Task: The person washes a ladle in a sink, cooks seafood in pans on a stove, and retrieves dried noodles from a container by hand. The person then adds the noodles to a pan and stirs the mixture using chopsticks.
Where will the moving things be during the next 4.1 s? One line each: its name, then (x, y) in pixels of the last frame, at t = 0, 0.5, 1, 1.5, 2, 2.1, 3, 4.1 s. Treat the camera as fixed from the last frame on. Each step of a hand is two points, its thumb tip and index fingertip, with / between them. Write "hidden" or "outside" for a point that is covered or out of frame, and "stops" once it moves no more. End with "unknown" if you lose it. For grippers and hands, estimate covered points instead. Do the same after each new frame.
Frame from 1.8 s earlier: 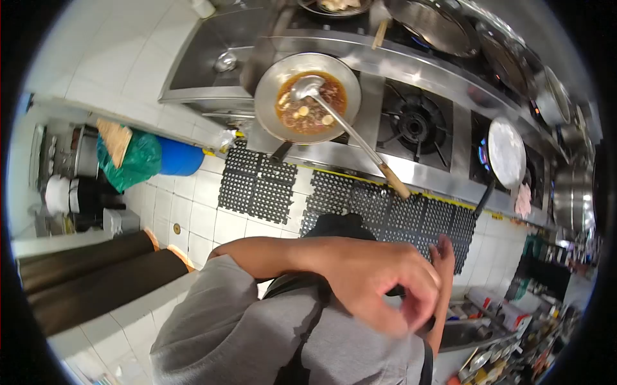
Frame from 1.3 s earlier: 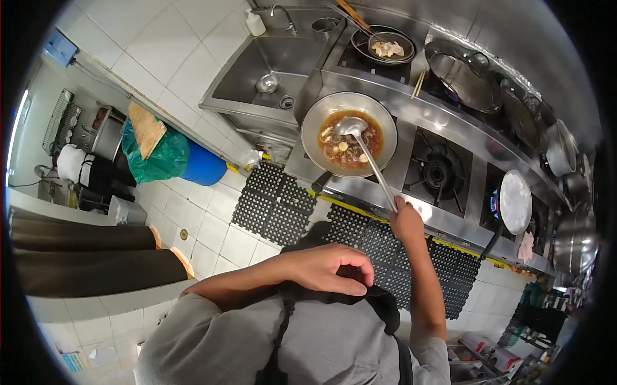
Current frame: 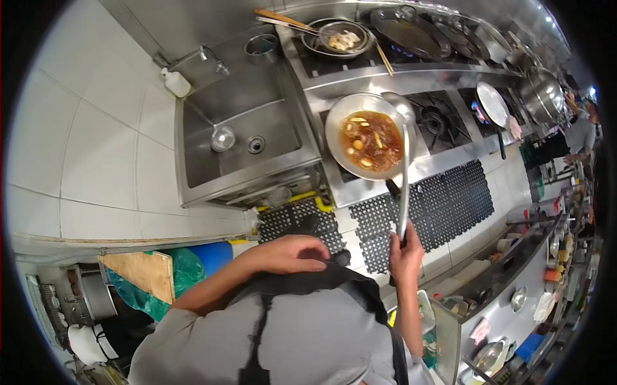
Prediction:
long steel ladle with wooden handle: (405, 173) (362, 127) (246, 92) (222, 96) (229, 102) (231, 103) (247, 98) (237, 123)
blue-green scrub sponge: (261, 46) (261, 46) (261, 46) (261, 46) (261, 46) (261, 46) (261, 46) (236, 93)
left hand: (321, 269)/(327, 258) (249, 166)/(256, 170) (219, 73)/(226, 77) (201, 78)/(207, 80) (195, 94)/(199, 96) (206, 92)/(208, 92) (247, 95)/(243, 97) (236, 94)/(238, 88)
right hand: (395, 235)/(406, 222) (350, 210)/(352, 198) (243, 128)/(252, 128) (225, 97)/(223, 108) (237, 119)/(237, 105) (243, 119)/(241, 106) (251, 122)/(257, 107) (244, 147)/(248, 129)

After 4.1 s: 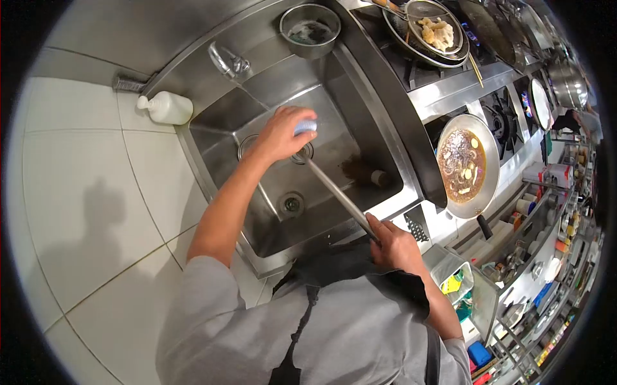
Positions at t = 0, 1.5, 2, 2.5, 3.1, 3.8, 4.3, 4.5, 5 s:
long steel ladle with wooden handle: (337, 193) (338, 180) (334, 181) (340, 174) (295, 156) (308, 147) (285, 144) (285, 143) (293, 146)
blue-green scrub sponge: (305, 127) (302, 131) (295, 114) (321, 52) (311, 28) stops
left hand: (310, 133)/(311, 122) (292, 124)/(286, 124) (297, 120)/(294, 118) (305, 49)/(299, 45) (248, 81)/(252, 77) (269, 90)/(274, 98) (252, 101)/(243, 97) (233, 122)/(225, 118) (248, 107)/(248, 110)
right hand: (375, 244)/(371, 214) (371, 240)/(363, 220) (373, 246)/(356, 232) (368, 219)/(353, 209) (322, 200)/(321, 176) (367, 196)/(355, 170) (320, 179)/(314, 175) (338, 172)/(317, 176) (344, 179)/(327, 184)

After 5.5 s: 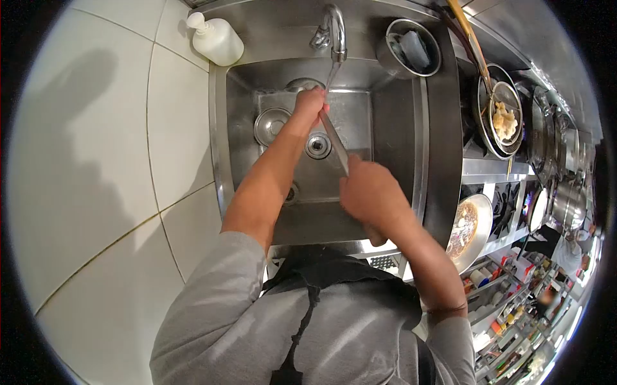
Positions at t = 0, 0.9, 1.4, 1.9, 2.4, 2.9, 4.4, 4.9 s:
long steel ladle with wooden handle: (336, 144) (357, 121) (385, 194) (385, 249) (414, 316) (392, 353) (457, 354) (457, 360)
left hand: (321, 89)/(326, 96) (327, 83)/(325, 104) (316, 59)/(306, 40) (336, 101)/(342, 72) (402, 315)/(398, 310) (417, 366)/(417, 360) (513, 264)/(503, 257) (528, 249)/(523, 251)
right hand: (350, 178)/(358, 169) (371, 119)/(352, 125) (401, 266)/(400, 244) (385, 297)/(389, 292) (386, 345)/(386, 348) (378, 355)/(376, 354) (449, 357)/(450, 355) (450, 364)/(448, 363)

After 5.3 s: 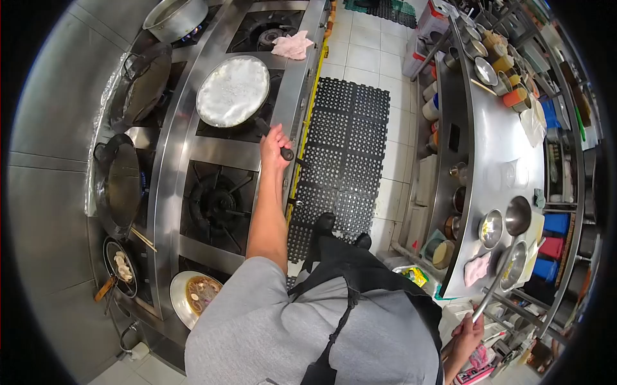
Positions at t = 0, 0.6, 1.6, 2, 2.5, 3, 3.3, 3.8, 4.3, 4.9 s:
long steel ladle with wooden handle: (497, 277) (457, 238) (486, 250) (495, 269) (480, 292) stops
black-handled pan of clams: (233, 91) (269, 104) (468, 196) (480, 210) (485, 207) (485, 197) (486, 196) stops
left hand: (279, 124)/(275, 130) (301, 176)/(294, 176) (438, 283)/(435, 278) (450, 288)/(449, 283) (460, 284)/(459, 280) (461, 279)/(460, 275) (464, 278)/(463, 274) (465, 276)/(465, 273) stops
right hand: (469, 314)/(474, 306) (437, 293)/(442, 281) (467, 298)/(472, 287) (471, 318)/(481, 308) (456, 339)/(465, 328) (458, 333)/(467, 324) stops

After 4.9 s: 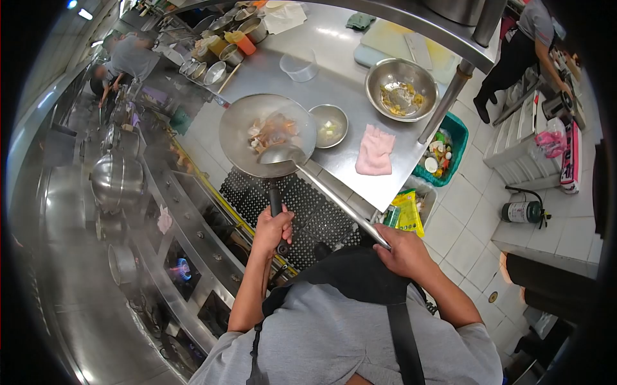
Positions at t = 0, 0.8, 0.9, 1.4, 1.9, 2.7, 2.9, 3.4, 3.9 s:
long steel ladle with wooden handle: (331, 193) (330, 191) (330, 192) (317, 176) (216, 221) (218, 238) (217, 237) (217, 237) (220, 231)
black-handled pan of clams: (268, 136) (268, 130) (268, 130) (248, 155) (196, 276) outside outside outside outside
left hand: (292, 214)/(285, 214) (291, 211)/(285, 211) (292, 210)/(286, 210) (284, 219)/(279, 218) (252, 309)/(251, 312) outside outside outside outside
right hand: (378, 249)/(378, 228) (378, 249)/(376, 228) (378, 249)/(376, 228) (372, 234)/(361, 216) (244, 235)/(250, 236) (217, 250)/(218, 251) (217, 248)/(217, 249) (219, 248)/(220, 253) (225, 246)/(227, 247)

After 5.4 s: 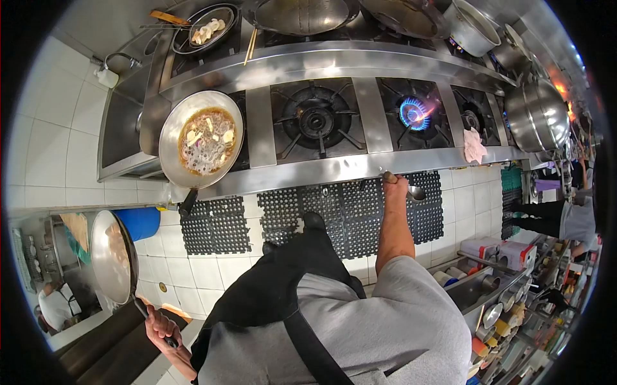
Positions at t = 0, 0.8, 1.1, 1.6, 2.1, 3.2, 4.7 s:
long steel ladle with wooden handle: (406, 187) (405, 187) (407, 187) (403, 179) (313, 128) (307, 132) (307, 132)
black-handled pan of clams: (114, 257) (116, 260) (118, 262) (112, 265) (113, 278) (83, 170) (167, 120)
left hand: (148, 314)/(150, 305) (152, 317)/(153, 312) (154, 317)/(154, 313) (154, 317)/(153, 313) (153, 324)/(153, 324) (91, 219)/(91, 219) (152, 157)/(153, 156)
right hand: (397, 173)/(395, 167) (398, 172)/(397, 167) (399, 173)/(396, 167) (367, 204)/(370, 206) (305, 167)/(315, 163) (251, 197)/(242, 196) (189, 263)/(197, 268)

